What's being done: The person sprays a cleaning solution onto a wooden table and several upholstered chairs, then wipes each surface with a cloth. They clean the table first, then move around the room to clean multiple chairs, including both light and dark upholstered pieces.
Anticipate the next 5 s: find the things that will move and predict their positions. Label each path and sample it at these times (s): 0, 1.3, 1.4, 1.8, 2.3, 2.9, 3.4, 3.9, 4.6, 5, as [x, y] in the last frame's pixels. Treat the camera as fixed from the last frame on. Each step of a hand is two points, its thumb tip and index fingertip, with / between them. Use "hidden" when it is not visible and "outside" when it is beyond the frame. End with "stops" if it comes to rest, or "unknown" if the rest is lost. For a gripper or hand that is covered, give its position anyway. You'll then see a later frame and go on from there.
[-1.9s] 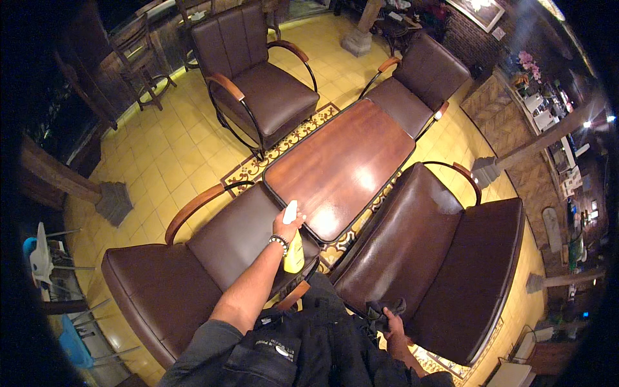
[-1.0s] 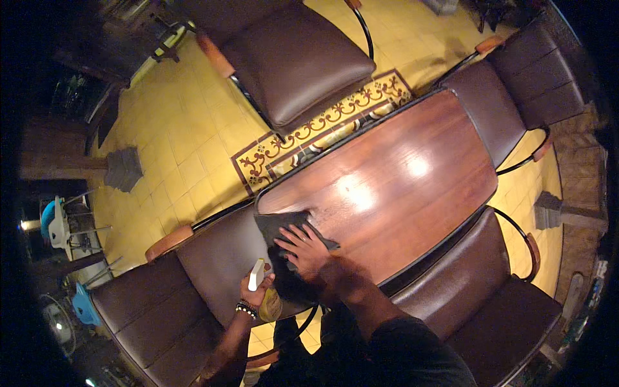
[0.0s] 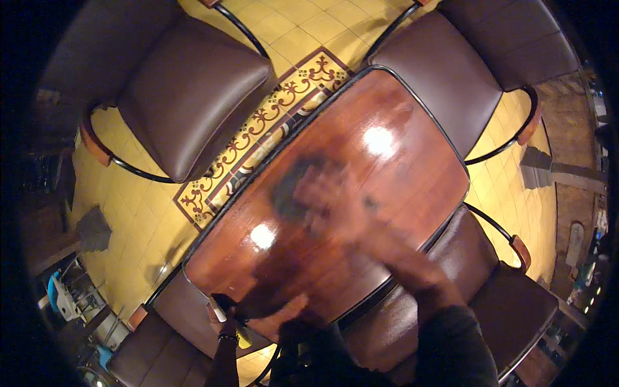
yellow spray bottle with white nozzle: [232, 324] [228, 321] [228, 321] [232, 323] [213, 375] outside outside outside stops
dark gray cleaning cloth: [305, 191] [311, 324] [356, 262] [410, 222] [255, 239] [292, 348] [222, 337] [209, 340] [248, 319] [280, 316]
left hand: [231, 307]/[211, 299] [230, 304]/[213, 295] [230, 305]/[212, 296] [231, 309]/[215, 299] [210, 373]/[197, 363] [205, 377]/[201, 373] outside/[214, 383] outside/[230, 383] stops
right hand: [316, 223]/[306, 197] [330, 297]/[320, 286] [368, 267]/[369, 253] [382, 245]/[400, 229] [245, 263]/[248, 246] [292, 344]/[292, 341] [240, 347]/[226, 342] [214, 353]/[208, 347] [238, 308]/[232, 299] [265, 314]/[275, 307]

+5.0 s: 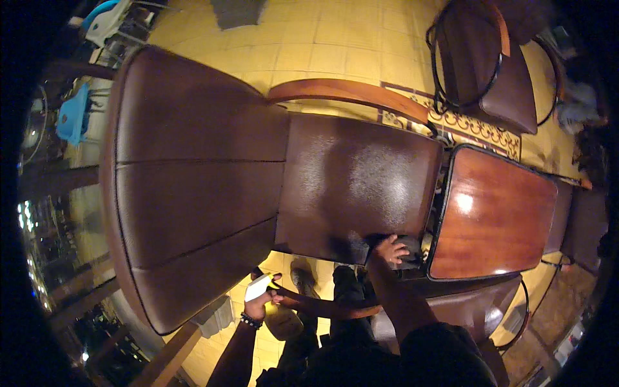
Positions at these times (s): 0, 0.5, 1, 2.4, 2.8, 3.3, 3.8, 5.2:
yellow spray bottle with white nozzle: [275, 310] [202, 340] [139, 345] [94, 188] [99, 183] [105, 176] [149, 222] [164, 106]
dark gray cleaning cloth: [399, 252] [312, 223] [268, 278] [298, 173] [177, 260] [265, 240] [129, 243] [131, 82]
left hand: [273, 295]/[274, 277] [203, 327]/[198, 320] [128, 326]/[131, 309] [103, 168]/[99, 161] [106, 167]/[99, 158] [108, 164]/[99, 154] [151, 215]/[150, 202] [173, 108]/[178, 94]
right hand: [384, 239]/[398, 240] [328, 230]/[321, 234] [275, 291]/[277, 287] [284, 190]/[282, 192] [185, 274]/[199, 252] [260, 239]/[255, 238] [135, 276]/[126, 244] [112, 114]/[133, 79]

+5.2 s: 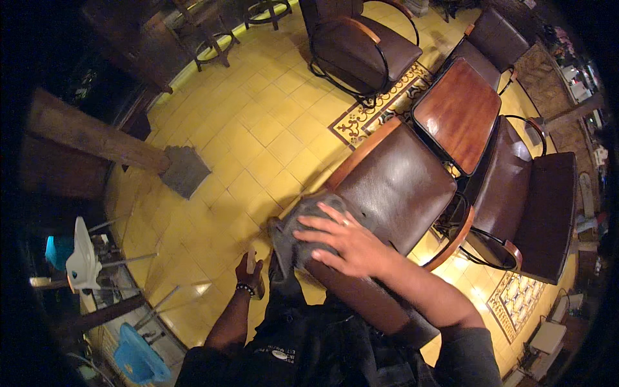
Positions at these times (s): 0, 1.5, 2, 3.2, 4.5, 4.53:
yellow spray bottle with white nozzle: [252, 268] [273, 90] [324, 57] [341, 27] outside outside
dark gray cleaning cloth: [305, 232] [386, 126] [351, 156] [405, 62] [367, 1] outside
left hand: [262, 262]/[253, 252] [279, 96]/[284, 89] [329, 63]/[334, 58] [355, 28]/[352, 28] outside outside
right hand: [313, 260]/[299, 232] [374, 137]/[390, 125] [359, 149]/[357, 166] [409, 59]/[411, 64] [368, 0]/[366, 4] outside/[363, 0]

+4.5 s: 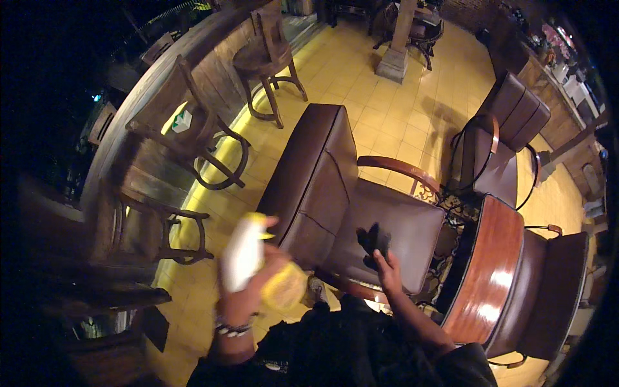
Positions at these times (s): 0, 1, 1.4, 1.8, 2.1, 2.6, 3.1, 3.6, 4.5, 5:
yellow spray bottle with white nozzle: [265, 267] [259, 191] [261, 194] [264, 192] [267, 187] [265, 185] [262, 176] [266, 176] [259, 123] [243, 122]
dark gray cleaning cloth: [375, 244] [330, 143] [365, 171] [332, 210] [320, 252] [314, 262] [337, 278] [413, 257] [435, 223] [404, 226]
left hand: [283, 259]/[271, 225] [266, 181]/[257, 172] [265, 184]/[257, 175] [270, 184]/[261, 173] [274, 180]/[266, 168] [273, 179]/[267, 165] [271, 173]/[264, 163] [275, 169]/[271, 154] [270, 130]/[257, 115] [251, 125]/[247, 113]
right hand: [376, 253]/[371, 251] [312, 174]/[314, 156] [354, 176]/[346, 177] [314, 229]/[314, 223] [295, 262]/[294, 252] [297, 270]/[297, 265] [354, 296]/[355, 287] [396, 255]/[399, 255] [432, 220]/[439, 211] [403, 230]/[404, 221]

